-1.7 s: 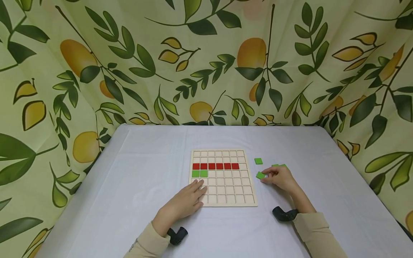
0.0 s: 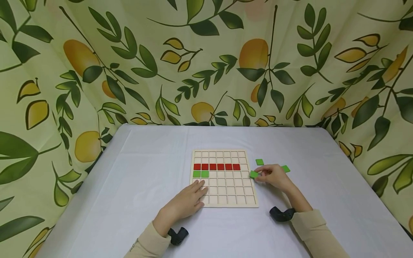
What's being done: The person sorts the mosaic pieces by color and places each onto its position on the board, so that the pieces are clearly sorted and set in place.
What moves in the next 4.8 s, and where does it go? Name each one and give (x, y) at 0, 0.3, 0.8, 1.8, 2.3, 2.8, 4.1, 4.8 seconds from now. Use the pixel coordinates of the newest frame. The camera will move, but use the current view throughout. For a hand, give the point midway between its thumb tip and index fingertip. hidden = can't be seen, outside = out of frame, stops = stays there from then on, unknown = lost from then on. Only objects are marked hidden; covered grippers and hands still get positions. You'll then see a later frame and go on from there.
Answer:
green square mosaic tile: (254, 175) (251, 174) (248, 173) (240, 173) (236, 173) (231, 173) (222, 173) (217, 172)
right hand: (259, 177) (256, 176) (252, 175) (243, 175) (239, 176) (235, 176) (225, 175) (219, 175)

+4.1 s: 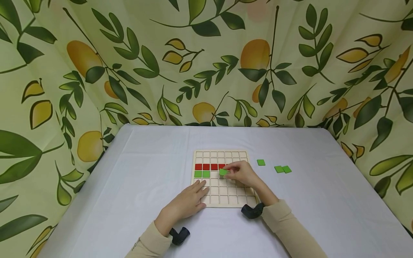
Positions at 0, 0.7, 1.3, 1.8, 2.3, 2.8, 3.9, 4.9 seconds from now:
green square mosaic tile: (223, 173) (219, 172) (216, 173) stops
right hand: (226, 175) (221, 175) (218, 175) (217, 176) (216, 176) (216, 176) (223, 177) (235, 173)

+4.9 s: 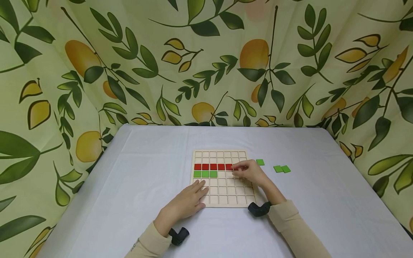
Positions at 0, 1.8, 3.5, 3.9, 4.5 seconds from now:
right hand: (235, 173) (254, 165) (265, 163) stops

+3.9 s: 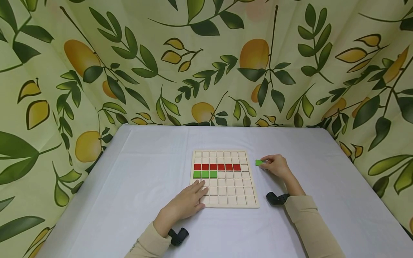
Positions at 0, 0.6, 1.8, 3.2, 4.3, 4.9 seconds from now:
green square mosaic tile: (259, 163) (258, 163) (252, 168) (242, 171) (234, 174) (229, 175)
right hand: (265, 164) (264, 165) (257, 170) (246, 174) (238, 176) (233, 178)

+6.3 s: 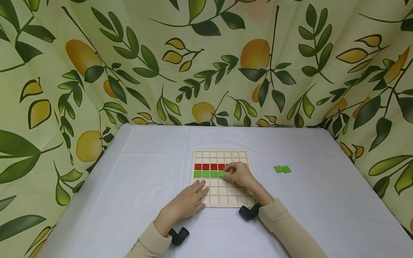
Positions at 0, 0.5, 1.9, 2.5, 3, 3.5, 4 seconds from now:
right hand: (225, 176) (226, 175) (228, 177) (233, 178) (239, 178) (243, 177) (249, 175)

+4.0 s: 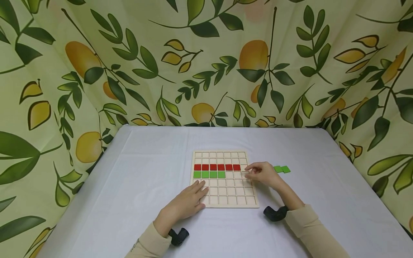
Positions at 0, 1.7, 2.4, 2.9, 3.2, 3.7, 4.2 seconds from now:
right hand: (248, 175) (264, 171) (271, 171) (277, 172) (280, 171) (284, 171) (289, 170)

